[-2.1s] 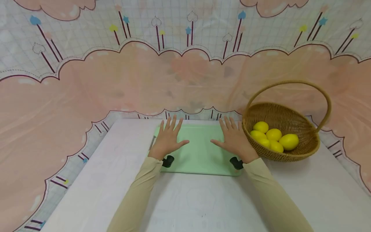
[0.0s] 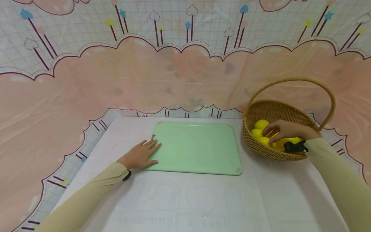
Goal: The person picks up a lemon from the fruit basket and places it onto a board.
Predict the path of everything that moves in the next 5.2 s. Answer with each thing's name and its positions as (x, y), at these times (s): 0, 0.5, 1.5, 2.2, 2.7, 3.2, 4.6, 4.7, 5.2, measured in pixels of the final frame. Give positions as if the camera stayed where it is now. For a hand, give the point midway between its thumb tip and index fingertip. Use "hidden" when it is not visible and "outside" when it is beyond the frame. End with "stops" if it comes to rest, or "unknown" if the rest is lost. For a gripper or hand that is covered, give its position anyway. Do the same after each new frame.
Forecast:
yellow lemon: (264, 140) (265, 141) (265, 141) (265, 140) (265, 140) (265, 140) (254, 116) (247, 116) (212, 118)
right hand: (261, 139) (260, 142) (260, 143) (260, 143) (260, 142) (259, 143) (253, 116) (246, 115) (211, 117)

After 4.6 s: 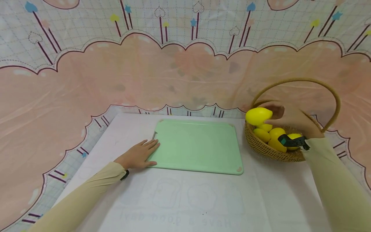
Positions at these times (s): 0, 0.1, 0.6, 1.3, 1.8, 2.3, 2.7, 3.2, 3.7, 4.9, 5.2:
yellow lemon: (258, 116) (251, 115) (215, 117) (211, 125) (210, 129) (210, 127) (210, 128) (210, 126) (209, 130) stops
right hand: (257, 116) (250, 115) (214, 116) (209, 124) (209, 128) (209, 127) (208, 128) stops

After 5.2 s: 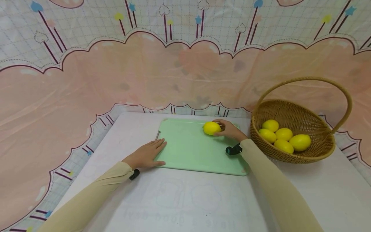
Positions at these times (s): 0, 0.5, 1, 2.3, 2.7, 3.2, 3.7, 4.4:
right hand: (209, 128) (210, 125) (210, 125) (209, 118) (212, 115) (234, 113) (261, 116) (261, 126)

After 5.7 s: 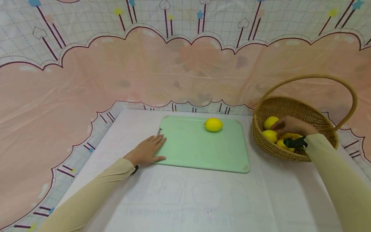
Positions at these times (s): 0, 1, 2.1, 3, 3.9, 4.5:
yellow lemon: (270, 136) (269, 136) (270, 137) (270, 136) (273, 123) (271, 115)
right hand: (268, 134) (267, 134) (266, 135) (264, 136) (271, 121) (270, 114)

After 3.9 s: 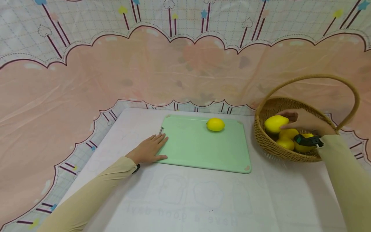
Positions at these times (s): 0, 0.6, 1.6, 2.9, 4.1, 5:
yellow lemon: (276, 124) (274, 115) (220, 109) (184, 127) (181, 124) (181, 123)
right hand: (273, 122) (273, 114) (217, 108) (181, 126) (180, 124) (183, 122)

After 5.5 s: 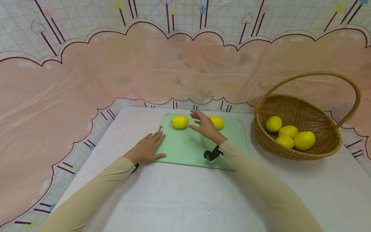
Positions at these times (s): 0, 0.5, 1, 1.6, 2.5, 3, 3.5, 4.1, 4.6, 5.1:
right hand: (185, 118) (197, 120) (235, 112) (271, 112) (270, 119) (270, 120) (270, 123) (266, 124) (267, 126) (267, 128)

